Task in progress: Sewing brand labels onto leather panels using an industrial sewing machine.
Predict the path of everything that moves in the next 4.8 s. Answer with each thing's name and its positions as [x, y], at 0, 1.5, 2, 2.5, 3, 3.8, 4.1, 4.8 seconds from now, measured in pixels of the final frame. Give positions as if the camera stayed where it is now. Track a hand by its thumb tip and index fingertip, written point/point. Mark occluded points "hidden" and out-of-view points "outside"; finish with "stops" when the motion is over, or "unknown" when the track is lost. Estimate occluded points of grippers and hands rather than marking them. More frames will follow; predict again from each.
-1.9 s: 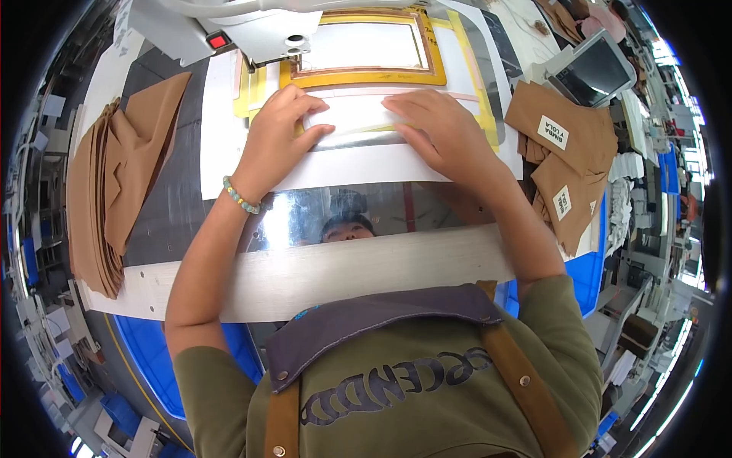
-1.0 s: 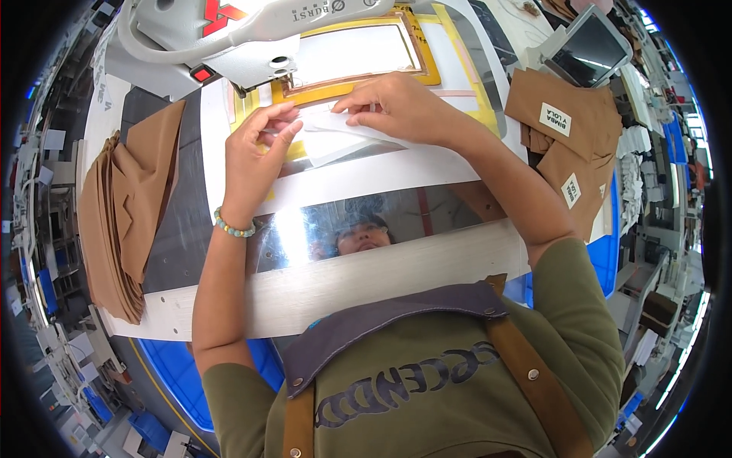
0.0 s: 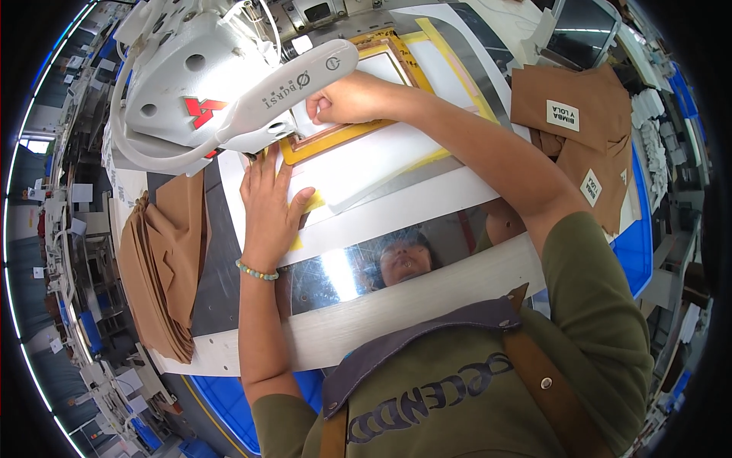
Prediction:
thin white foam sheet: [357, 89] [348, 98] [347, 96] [337, 102] [337, 102] [337, 102] [337, 102] hidden
large brown notched panel: [181, 229] [181, 229] [181, 229] [181, 229] [172, 231] [202, 236] [206, 237] [329, 101]
left hand: [312, 188]/[288, 154] [311, 183]/[289, 151] [310, 183]/[288, 154] [324, 230]/[315, 196] [192, 237]/[187, 234] [207, 308]/[189, 292] [201, 319]/[196, 311] [244, 188]/[248, 167]
right hand: [323, 119]/[319, 120] [409, 93]/[407, 92] [406, 82]/[403, 86] [437, 172]/[419, 151] [433, 167]/[416, 158] [286, 215]/[273, 215] [287, 207]/[281, 209] [449, 116]/[450, 119]

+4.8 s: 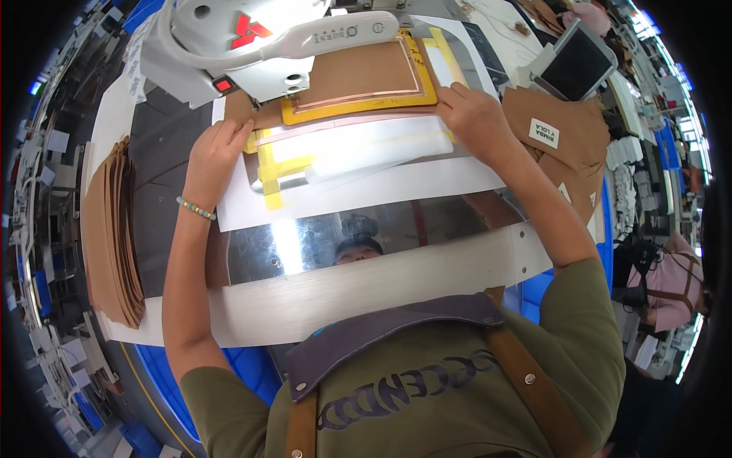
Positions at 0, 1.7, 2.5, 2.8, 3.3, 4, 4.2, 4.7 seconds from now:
large brown notched panel: [343, 78] [372, 73] [373, 82] stops
small brown piece with brand label: [543, 124] [543, 124] [543, 124] [538, 120] [455, 56] [339, 82] [370, 82] [366, 80]
left hand: [238, 144]/[247, 125] [266, 162]/[262, 130] [257, 161]/[259, 131] [257, 159]/[256, 127] [263, 149]/[265, 117] [278, 170]/[276, 139] [277, 198]/[277, 159] unknown
right hand: [448, 115]/[448, 118] [440, 135]/[443, 105] [485, 122]/[492, 90] [548, 129]/[552, 125] [474, 62]/[467, 51] [354, 91]/[347, 81] [380, 124]/[373, 98] [469, 324]/[450, 305]

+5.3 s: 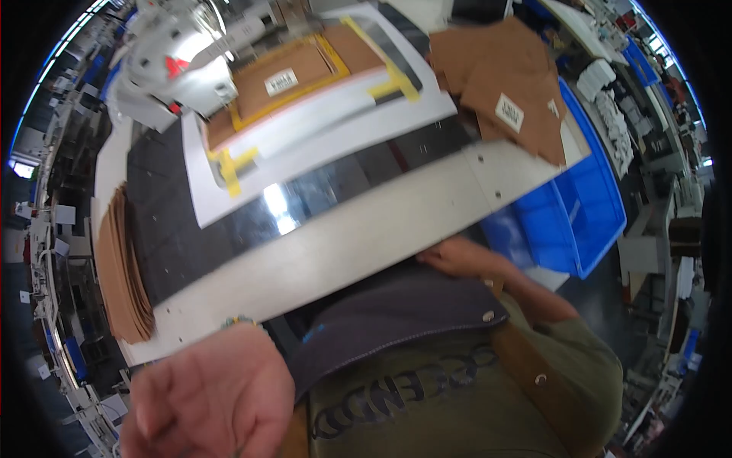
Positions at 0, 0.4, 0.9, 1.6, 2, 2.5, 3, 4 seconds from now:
dark smartphone: hidden hidden hidden hidden hidden hidden [410, 257] [389, 253]
left hand: outside [396, 311]/[394, 280] [410, 305]/[399, 278] [392, 281]/[380, 285] [390, 276]/[378, 270] [387, 260]/[383, 251] [392, 261]/[386, 253] [373, 245]/[355, 231]
right hand: [421, 261]/[413, 254] [434, 257]/[414, 245] [403, 268]/[402, 257] [383, 274]/[385, 265] [385, 269]/[379, 258] [426, 263]/[421, 257] [419, 243]/[423, 218] [393, 244]/[391, 222]

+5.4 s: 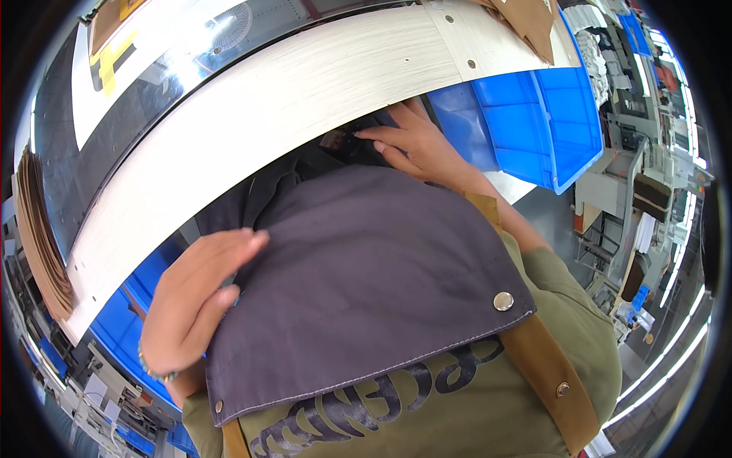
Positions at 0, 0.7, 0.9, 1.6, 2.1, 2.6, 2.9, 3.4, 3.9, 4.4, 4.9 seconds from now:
dark smartphone: [343, 142] [346, 141] [344, 142] [329, 149] [339, 141] hidden hidden hidden hidden hidden hidden
left hand: [240, 284]/[252, 233] outside outside [354, 454]/outside outside [120, 114]/[119, 72] [105, 72]/[99, 48] [101, 56]/[104, 37] [117, 19]/outside [116, 22]/[124, 4] [123, 14]/outside
right hand: [378, 147]/[362, 134] [363, 145]/[349, 128] [363, 144]/[345, 126] [336, 151]/[333, 128] [353, 143]/[346, 119] outside outside outside unknown

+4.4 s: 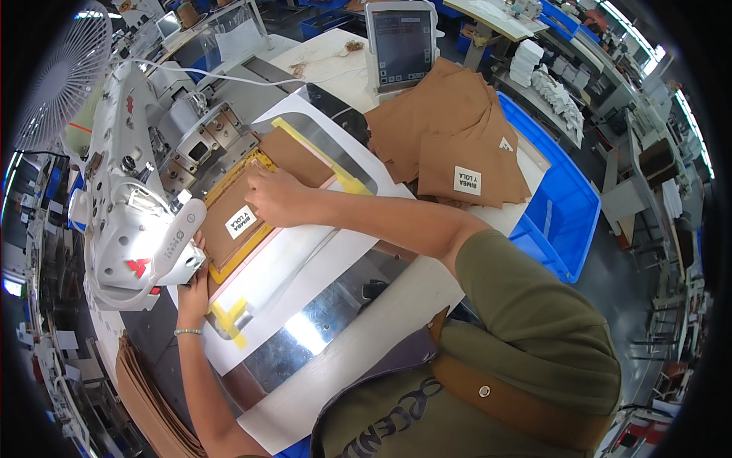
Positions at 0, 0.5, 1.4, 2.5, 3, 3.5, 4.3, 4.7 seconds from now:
small brown piece with brand label: [238, 216] [240, 209] [234, 212] [233, 215] [238, 210] [237, 210] [259, 230] [265, 243]
left hand: [206, 261]/[203, 241] [207, 252]/[207, 233] [201, 257]/[206, 239] [194, 269]/[189, 257] [193, 238]/[198, 229] [196, 238]/[194, 222] [192, 280]/[190, 273] [209, 302]/[212, 295]
right hand: [258, 212]/[258, 206] [266, 213]/[267, 207] [239, 201]/[227, 208] [239, 246]/[219, 266] [239, 241]/[223, 254] [234, 243]/[222, 255] [238, 238]/[222, 247] [241, 256]/[232, 264]

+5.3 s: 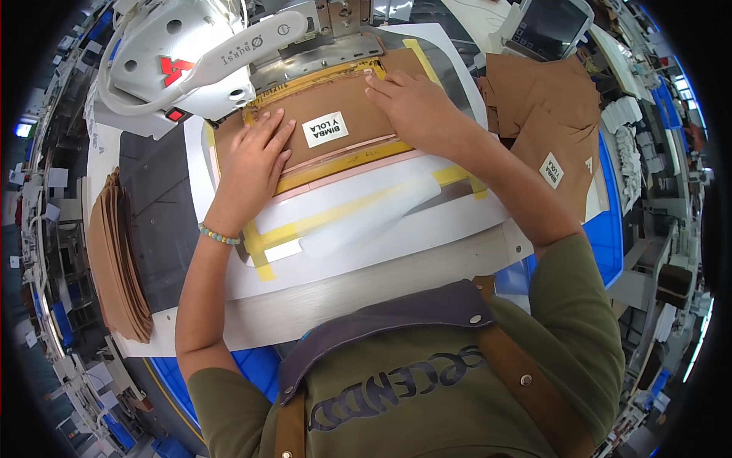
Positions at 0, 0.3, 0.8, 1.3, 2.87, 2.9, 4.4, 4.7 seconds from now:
left hand: [284, 151]/[293, 120] [283, 153]/[289, 123] [289, 150]/[287, 121] [310, 155]/[311, 124] [249, 200]/[256, 173] [255, 207]/[262, 178] [258, 187]/[266, 159] [254, 169]/[261, 143]
right hand: [397, 109]/[374, 91] [396, 110]/[371, 90] [388, 102]/[370, 91] [365, 106]/[347, 98] [301, 159]/[272, 161] [301, 162]/[270, 165] [330, 133]/[313, 129] [335, 125]/[318, 121]

